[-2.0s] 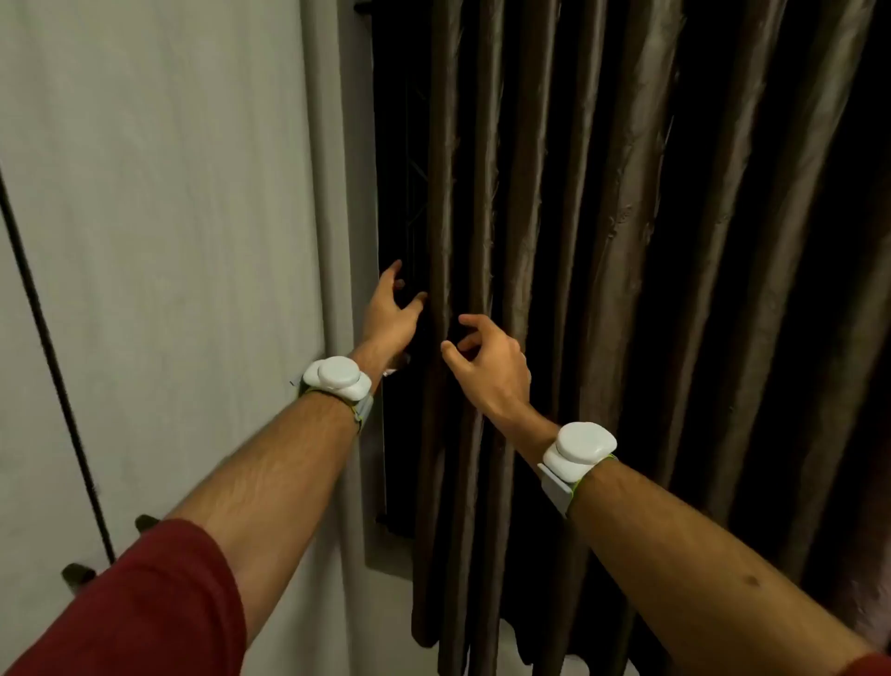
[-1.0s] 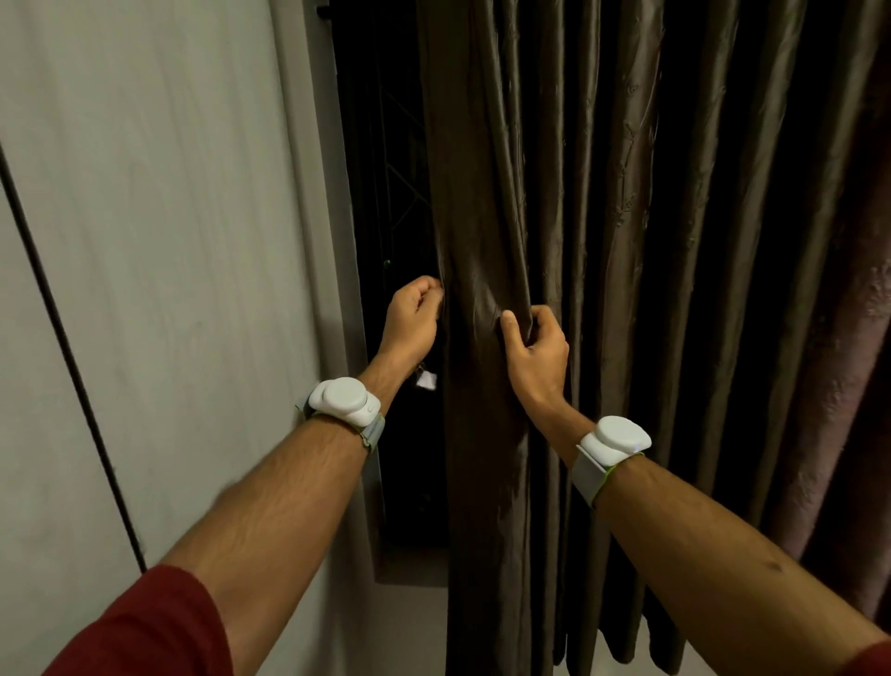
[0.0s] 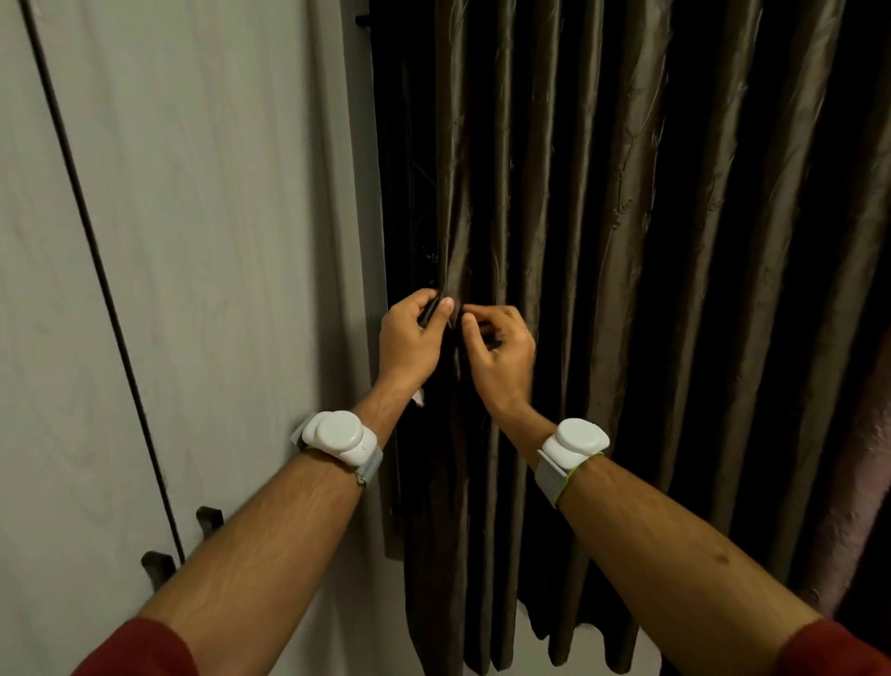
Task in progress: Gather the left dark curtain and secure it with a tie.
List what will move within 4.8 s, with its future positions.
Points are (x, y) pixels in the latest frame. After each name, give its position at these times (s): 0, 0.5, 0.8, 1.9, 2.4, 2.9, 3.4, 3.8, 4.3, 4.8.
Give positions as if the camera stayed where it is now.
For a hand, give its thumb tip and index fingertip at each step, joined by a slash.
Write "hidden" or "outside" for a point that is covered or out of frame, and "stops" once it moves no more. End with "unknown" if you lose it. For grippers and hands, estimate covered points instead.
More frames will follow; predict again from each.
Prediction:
dark brown satin curtain: (494, 300) (465, 280) (463, 278) (461, 280) (474, 296) (457, 284) (458, 283) (463, 283) (453, 290) (457, 292)
brown fabric tie with white tab: (419, 396) (375, 396) (372, 394) hidden hidden (389, 394) (378, 395) (377, 390) (374, 396) (387, 395)
left hand: (447, 299)/(449, 310) (404, 300)/(410, 305) (400, 298)/(402, 310) (413, 296)/(407, 323) (403, 298)/(397, 325) (416, 297)/(429, 308) (419, 298)/(419, 325) (421, 293)/(412, 329) (413, 293)/(407, 328) (428, 299)/(422, 328)
right hand: (470, 315)/(471, 304) (431, 306)/(428, 303) (434, 309)/(439, 300) (440, 312)/(450, 310) (530, 335)/(552, 302) (442, 301)/(439, 300) (435, 319)/(433, 305) (432, 315)/(438, 301) (446, 310)/(451, 302) (460, 309)/(490, 287)

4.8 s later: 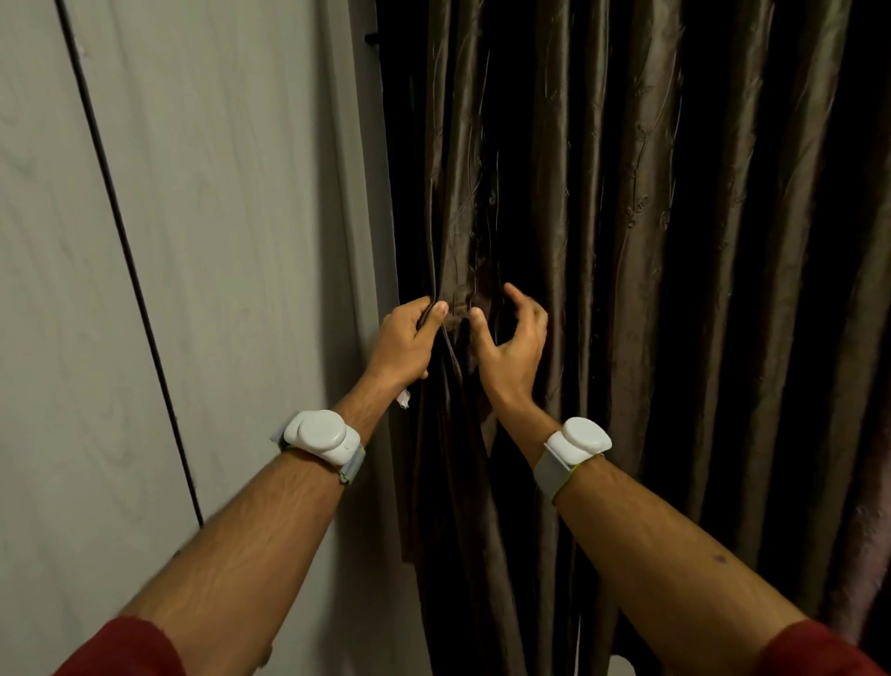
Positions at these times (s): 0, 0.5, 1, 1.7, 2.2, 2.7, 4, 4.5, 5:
dark brown satin curtain: (471, 295) (473, 295) (479, 296) (487, 298) (482, 301) (487, 302) (493, 301) (491, 304) (501, 302)
brown fabric tie with white tab: (404, 397) (406, 397) (409, 397) (415, 401) (420, 398) (436, 398) hidden (432, 394) (436, 394)
left hand: (442, 303)/(437, 331) (443, 300)/(441, 331) (446, 301)/(446, 333) (455, 298)/(456, 333) (457, 306)/(453, 334) (463, 303)/(466, 328) (476, 301)/(461, 336) (469, 301)/(457, 336) (484, 299)/(468, 338)
right hand: (473, 312)/(502, 289) (459, 323)/(463, 312) (476, 310)/(520, 286) (462, 331)/(462, 313) (495, 317)/(522, 300) (482, 330)/(482, 315) (475, 339)/(476, 313) (494, 324)/(518, 312) (485, 336)/(484, 313)

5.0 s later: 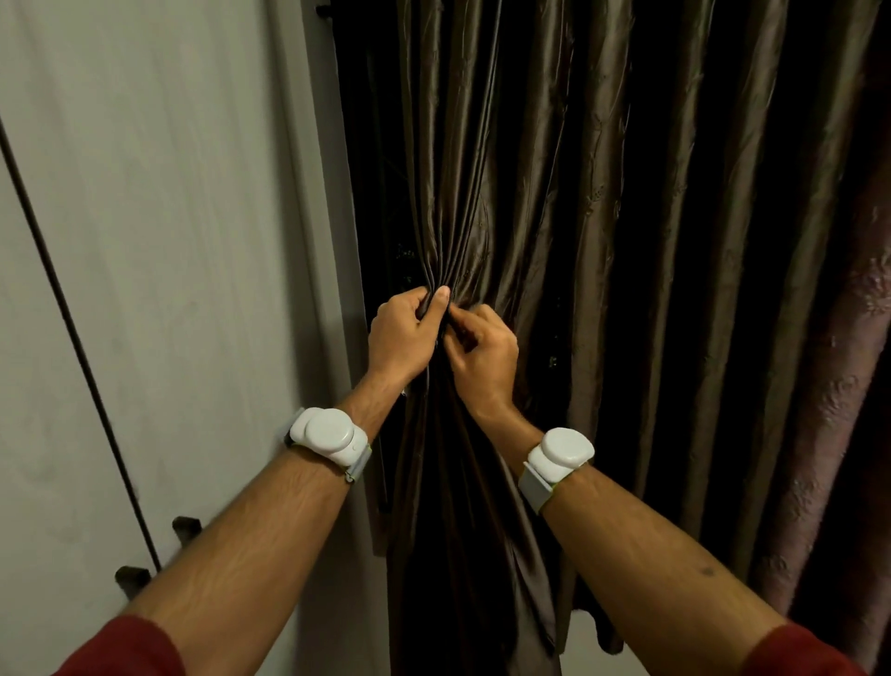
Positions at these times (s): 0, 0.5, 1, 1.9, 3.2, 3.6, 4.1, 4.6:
dark brown satin curtain: (464, 290) (459, 292) (460, 287) (471, 285) (468, 293) (457, 324) (457, 343) (455, 339)
brown fabric tie with white tab: (399, 387) (404, 386) hidden hidden (507, 293) (447, 299) (462, 295) (474, 288)
left hand: (446, 287)/(431, 328) (442, 286)/(427, 326) (452, 284)/(455, 321) (465, 286)/(457, 326) (455, 278)/(429, 322) (432, 267)/(448, 257) (465, 296)/(469, 267) (468, 281)/(472, 263)
right hand: (448, 326)/(446, 302) (466, 304)/(489, 294) (462, 318)/(460, 304) (472, 319)/(473, 303) (514, 286)/(508, 275) (469, 310)/(464, 300) (479, 308)/(474, 288) (483, 310)/(468, 312)

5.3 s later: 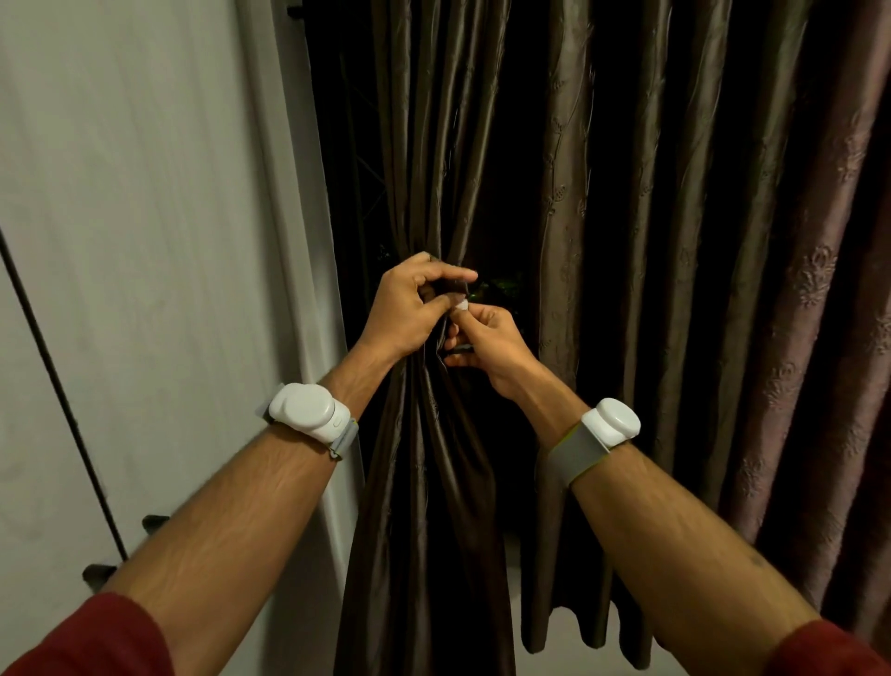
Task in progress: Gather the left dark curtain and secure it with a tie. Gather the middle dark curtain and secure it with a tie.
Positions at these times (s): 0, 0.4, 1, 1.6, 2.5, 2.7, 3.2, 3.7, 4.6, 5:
dark brown satin curtain: (429, 351) (434, 352) (443, 344) (446, 339) (459, 322) stops
dark brown satin curtain: (651, 307) (651, 307) (651, 307) (651, 307) (651, 307) (651, 307) (651, 307) (682, 267) (643, 321) (646, 319)
brown fabric tie with white tab: hidden hidden hidden hidden hidden hidden hidden (610, 365) (535, 410) (527, 415)
left hand: (457, 295)/(470, 269) (456, 303)/(467, 292) (454, 320)/(470, 309) (456, 302)/(448, 278) (436, 296)/(422, 287) (462, 300)/(459, 299) (554, 304)/(543, 290) (577, 290)/(575, 281) (529, 330)/(538, 334) (536, 335)/(556, 327)
right hand: (450, 304)/(441, 322) (454, 307)/(449, 324) (474, 310)/(459, 323) (479, 300)/(460, 320) (499, 302)/(489, 300) (495, 310)/(483, 306) (594, 308)/(581, 298) (624, 284)/(613, 269) (603, 334)/(605, 336) (589, 333)/(593, 328)

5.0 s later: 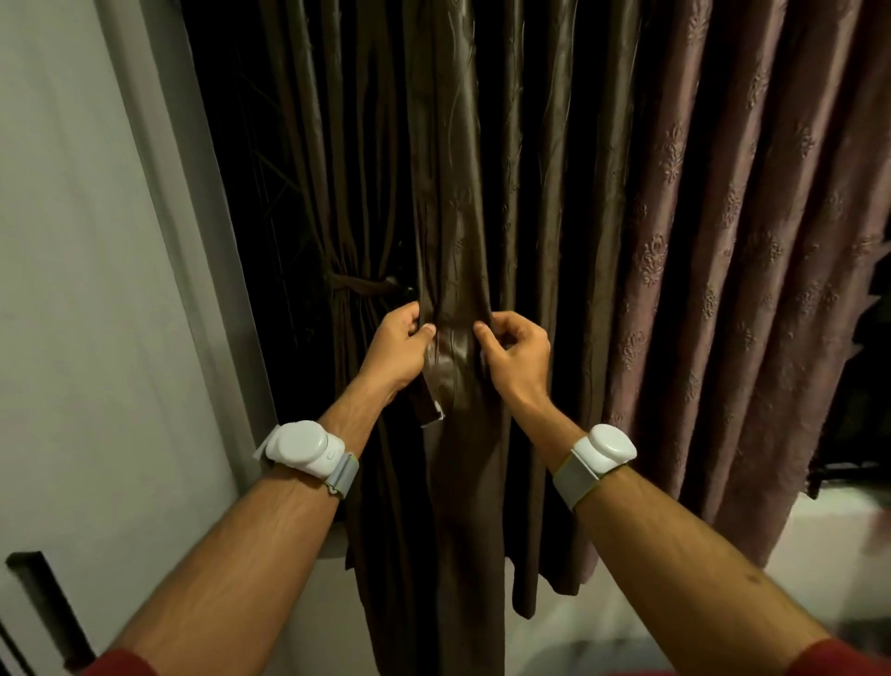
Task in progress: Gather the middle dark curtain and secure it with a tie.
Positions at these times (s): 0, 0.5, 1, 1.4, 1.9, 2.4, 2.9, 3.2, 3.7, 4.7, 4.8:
brown fabric tie with white tab: (426, 403) (428, 404) (441, 406) (419, 408) (405, 411) (416, 414) (413, 414) (425, 416) (431, 408) (447, 403) (444, 401)
left hand: (431, 326)/(448, 318) (437, 319)/(428, 311) (446, 324)/(461, 336) (434, 320)/(434, 342) (411, 323)/(408, 346) (429, 320)/(422, 351) (411, 327)/(417, 331) (439, 316)/(431, 353) (434, 316)/(434, 345) (451, 317)/(454, 332) (441, 319)/(438, 341)
right hand: (477, 322)/(481, 317) (477, 338)/(480, 327) (472, 337)/(470, 324) (474, 324)/(490, 301) (456, 340)/(459, 328) (475, 332)/(509, 307) (442, 350)/(442, 329) (434, 357)/(432, 341) (485, 329)/(486, 323) (485, 324)/(479, 324) (490, 322)/(484, 321)

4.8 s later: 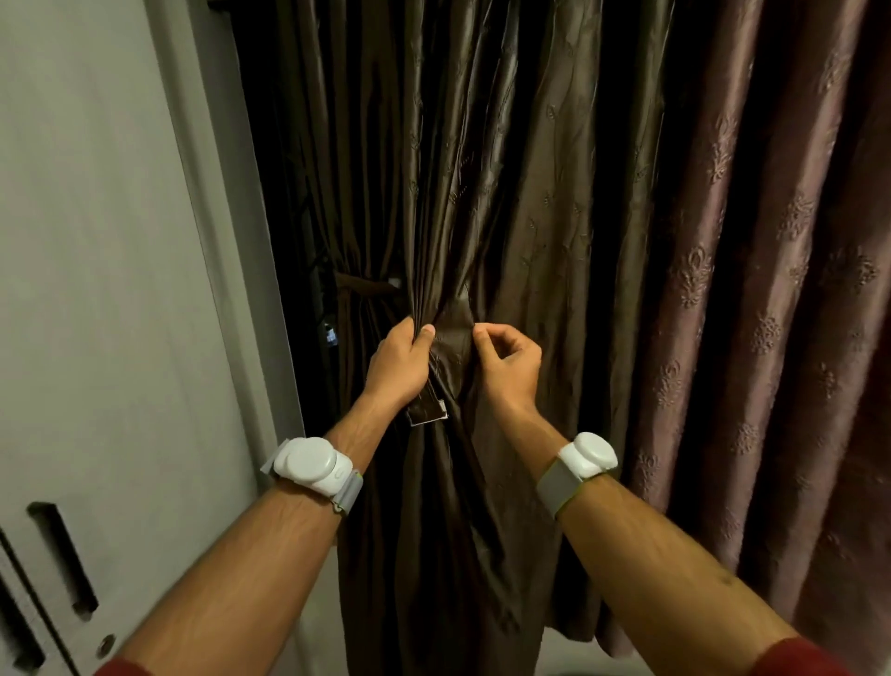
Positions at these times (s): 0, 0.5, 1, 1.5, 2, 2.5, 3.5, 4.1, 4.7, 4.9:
dark brown satin curtain: (512, 311) (516, 314) (502, 315) (501, 319) (505, 317) (501, 322) (497, 315) (519, 321) (502, 323) (521, 328)
brown fabric tie with white tab: (426, 406) (435, 410) (432, 410) (446, 407) (436, 407) (442, 407) (440, 409) (456, 413) (472, 398) (472, 397)
left hand: (429, 322)/(426, 344) (458, 310)/(461, 340) (449, 321)/(462, 339) (453, 319)/(458, 344) (457, 321)/(456, 341) (447, 320)/(450, 346) (449, 322)/(446, 333) (475, 331)/(486, 325) (482, 341)/(474, 327) (486, 341)/(484, 329)
right hand: (480, 329)/(475, 328) (455, 344)/(449, 335) (473, 336)/(475, 330) (459, 352)/(461, 332) (487, 329)/(509, 328) (455, 357)/(456, 341) (485, 339)/(491, 334) (521, 334)/(569, 319) (519, 352)/(526, 352) (522, 356)/(525, 352)

